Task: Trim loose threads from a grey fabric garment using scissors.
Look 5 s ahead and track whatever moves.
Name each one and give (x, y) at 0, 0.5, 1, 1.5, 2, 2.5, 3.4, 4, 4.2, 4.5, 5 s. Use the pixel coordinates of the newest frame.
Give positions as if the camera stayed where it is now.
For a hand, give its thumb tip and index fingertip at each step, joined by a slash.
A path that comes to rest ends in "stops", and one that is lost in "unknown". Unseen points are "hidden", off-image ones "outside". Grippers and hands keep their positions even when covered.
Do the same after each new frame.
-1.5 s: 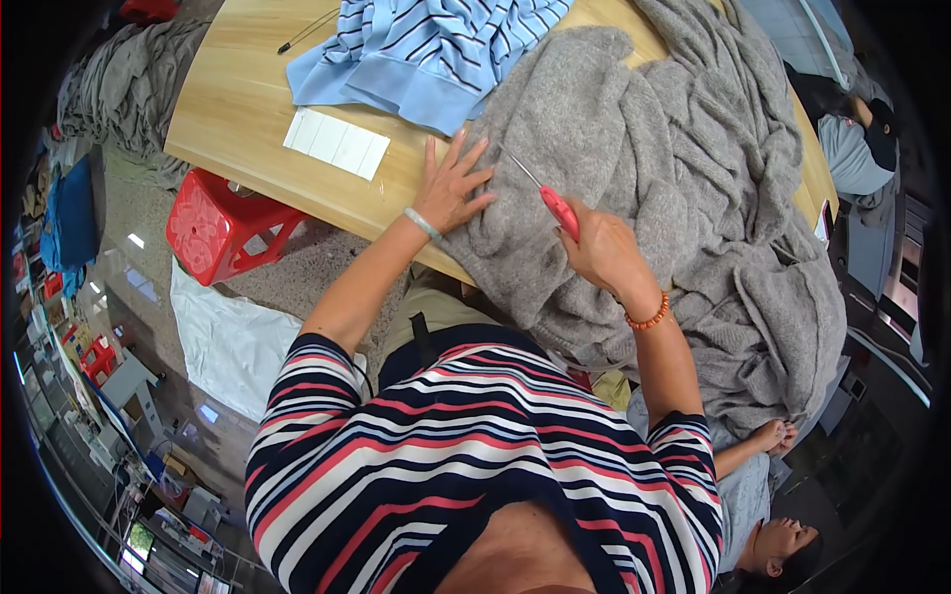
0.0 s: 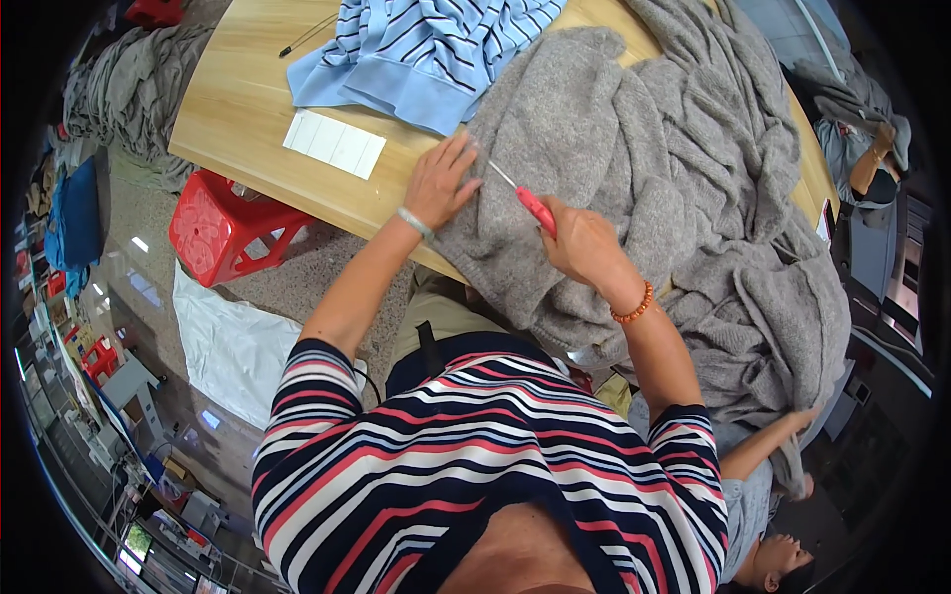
red-handled trimming tool: (528, 198) (535, 230) (574, 273) (602, 349) (714, 401) (782, 432) (729, 374) (684, 345) (674, 356) (651, 357) (643, 348)
grey knit sweater: (562, 166) (562, 166) (562, 166) (644, 337) (778, 374) (841, 393) (846, 424) (846, 424) (846, 424) (846, 424) hidden
grey knit sweater: (716, 137) (716, 137) (716, 137) (716, 137) (716, 137) (716, 137) (645, 117) (652, 148) (632, 135) (640, 156) (612, 151)
left hand: (474, 181)/(479, 147) (459, 201)/(463, 161) (497, 266)/(483, 206) (553, 417)/(595, 373) (648, 444)/(679, 434) (814, 407)/(831, 393) (562, 126)/(586, 107) (647, 258)/(685, 242) (645, 241)/(659, 230) (627, 272)/(639, 274) (605, 276)/(623, 277)
right hand: (546, 227)/(547, 206) (556, 263)/(558, 241) (582, 304)/(584, 275) (604, 370)/(610, 353) (736, 388)/(769, 377) (815, 405)/(812, 405) (718, 374)/(745, 367) (666, 362)/(696, 343) (659, 373)/(689, 354) (638, 380)/(662, 356) (628, 372)/(646, 351)

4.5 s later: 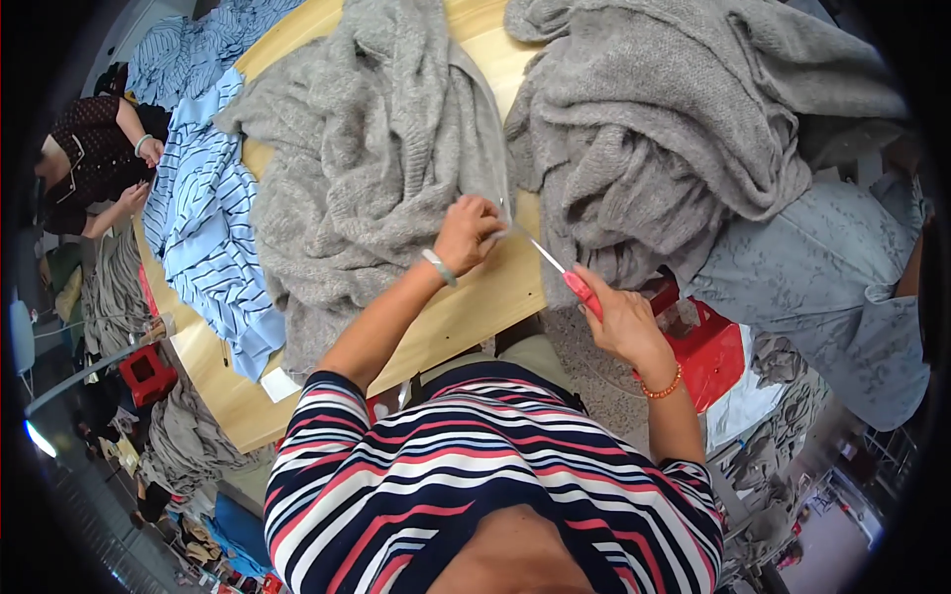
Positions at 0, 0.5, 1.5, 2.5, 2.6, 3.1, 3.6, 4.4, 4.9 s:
red-handled trimming tool: (572, 279) (571, 273) (556, 314) (540, 289) (530, 290) (565, 288) (557, 304) (551, 263) (486, 156)
grey knit sweater: (379, 186) (383, 197) (382, 184) (384, 177) (385, 160) (377, 189) (381, 161) (384, 143) (387, 188)
left hand: (493, 241)/(502, 229) (505, 252)/(518, 233) (509, 237)/(518, 209) (303, 244)/(302, 231) (302, 218)/(305, 196) (492, 223)/(495, 195) (472, 214)/(479, 203) (469, 214)/(474, 204) (446, 392)/(437, 375)
right hand: (586, 308)/(582, 266) (581, 305)/(579, 272) (567, 348)/(564, 312) (544, 312)/(541, 280) (525, 314)/(528, 277) (558, 313)/(572, 277) (555, 330)/(567, 311) (542, 284)/(562, 296) (472, 205)/(492, 186)

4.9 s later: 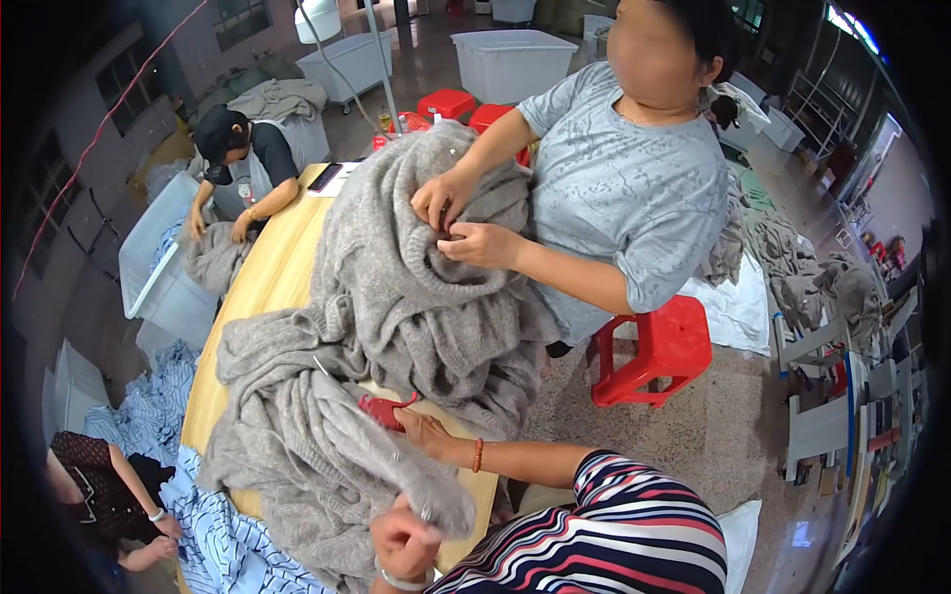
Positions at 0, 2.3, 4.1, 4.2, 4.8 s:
red-handled trimming tool: (371, 405) (455, 371) (404, 431) (407, 438) (434, 501)
grey knit sweater: (319, 460) (309, 501) (366, 488) (367, 486) (380, 480)
left hand: (427, 531)/(419, 529) (223, 494)/(222, 475) (360, 489)/(336, 483) (358, 482)/(336, 476) (344, 487)/(352, 489)
right hand: (391, 439)/(392, 418) (468, 401)/(464, 391) (427, 435)/(422, 420) (430, 440)/(424, 425) (459, 502)/(447, 490)

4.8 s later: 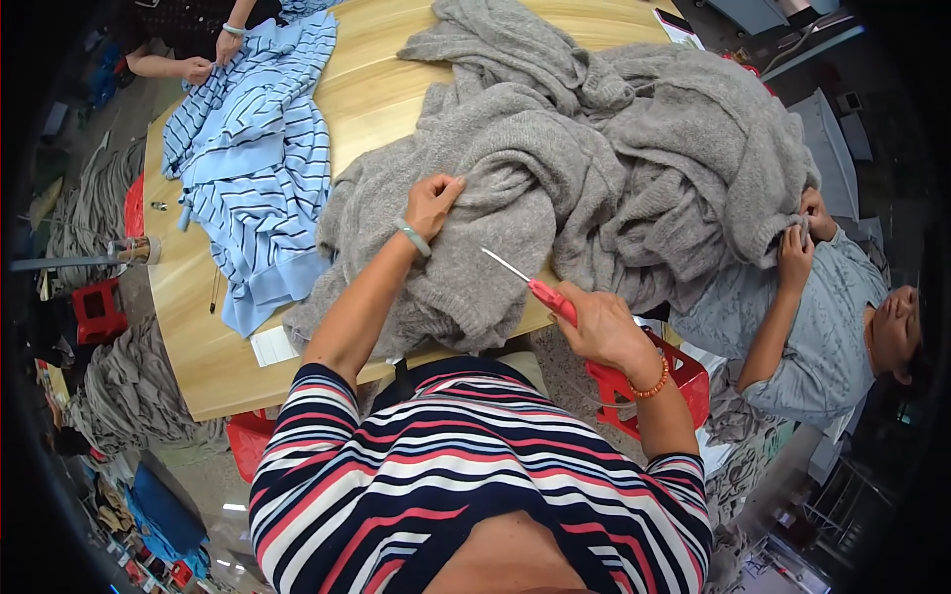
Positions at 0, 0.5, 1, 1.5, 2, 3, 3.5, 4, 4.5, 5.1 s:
red-handled trimming tool: (539, 290) (564, 259) (521, 320) (532, 311) (561, 306) (537, 323) (542, 315) (513, 312) hidden hidden
grey knit sweater: (490, 215) (494, 203) (485, 216) (488, 215) (476, 215) (443, 186) (443, 186) (418, 150) (480, 160) (613, 161)
left hand: (459, 183)/(457, 191) (498, 179)/(485, 169) (433, 227)/(433, 232) (427, 240)/(431, 230) (382, 241)/(382, 231) (275, 239)/(282, 218) (415, 313)/(402, 272) (277, 240)/(255, 185) (252, 346)/(207, 273) (510, 175)/(517, 131)
right hand: (557, 316)/(562, 297) (576, 291)/(575, 259) (549, 341)/(533, 307) (551, 339)/(538, 305) (571, 328)/(563, 298) (558, 342)/(542, 316) (562, 335)/(549, 309) (543, 331)/(518, 303) (608, 238)/(622, 198) (728, 225)/(754, 189)

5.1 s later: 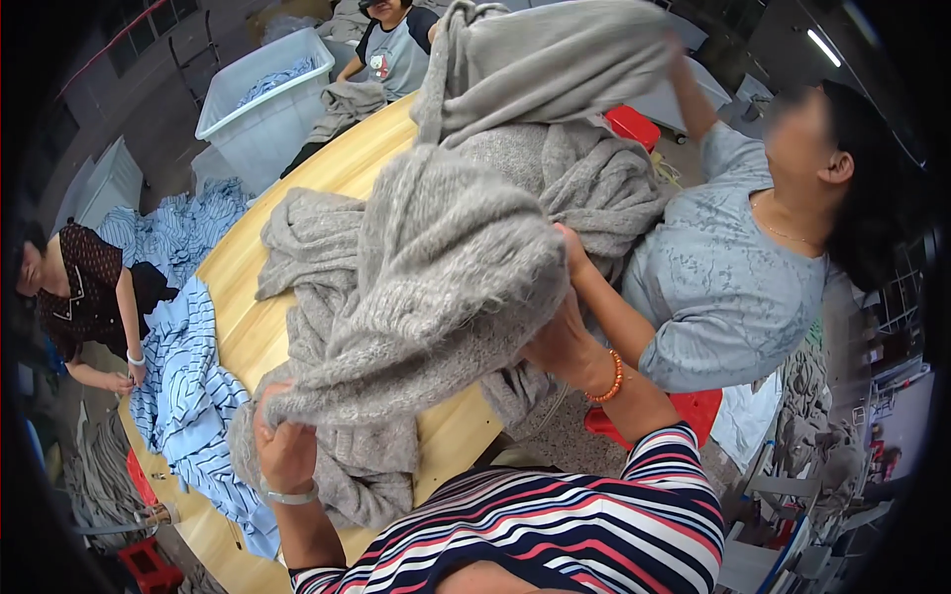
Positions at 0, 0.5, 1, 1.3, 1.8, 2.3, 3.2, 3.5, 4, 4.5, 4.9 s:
red-handled trimming tool: hidden (635, 149) (571, 202) (555, 233) (435, 305) (440, 380) (449, 394) (423, 385) (433, 404) (451, 445) (450, 429)
grey knit sweater: (438, 290) (563, 173) (505, 238) stops
grey knit sweater: (315, 242) (315, 242) (331, 242) (325, 241) (294, 371) (298, 394) (314, 372) (311, 366) (302, 389) (309, 397) (304, 404)
left hand: (291, 423)/(287, 388) (484, 305)/(485, 282) (408, 270)/(406, 230) (360, 242)/(361, 229) (263, 515)/(254, 502) (381, 402)/(366, 376) (388, 356)/(376, 334) (372, 345)/(372, 343) (380, 390)/(371, 360) (386, 398)/(388, 393) (321, 461)/(302, 454)
right hand: (497, 312)/(489, 268) (630, 159)/(638, 161) (568, 231)/(572, 199) (552, 262)/(554, 229) (454, 327)/(435, 295) (463, 390)/(441, 370) (476, 408)/(460, 390) (450, 400)/(447, 390) (458, 423)/(448, 408) (476, 452)/(464, 436) (473, 438)/(452, 422)

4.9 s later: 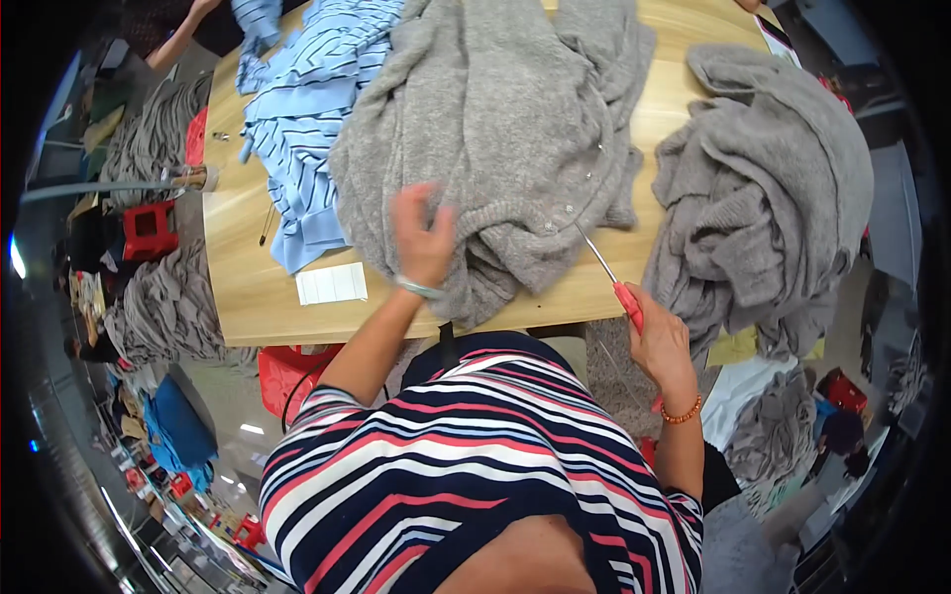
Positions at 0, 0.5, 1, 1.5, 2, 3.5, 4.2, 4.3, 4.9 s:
red-handled trimming tool: (621, 291) (630, 265) (633, 274) (649, 258) (653, 279) (600, 249) (553, 270) (554, 269) (636, 288)
grey knit sweater: (498, 141) (495, 138) (511, 144) (514, 137) (528, 136) (561, 103) (539, 129) (539, 129) (532, 124)
left hand: (449, 212)/(434, 191) (467, 182)/(466, 180) (488, 244)/(468, 183) (456, 156)/(455, 133) (543, 277)/(557, 261) outside (535, 161)/(571, 181) (539, 162)/(574, 181) (591, 165)/(564, 157)
right hand: (632, 319)/(630, 286) (637, 295)/(635, 263) (643, 297)/(640, 266) (656, 286)/(654, 254) (658, 305)/(659, 277) (606, 285)/(605, 253) (573, 297)/(571, 271) (573, 297)/(572, 271) (642, 313)/(647, 289)

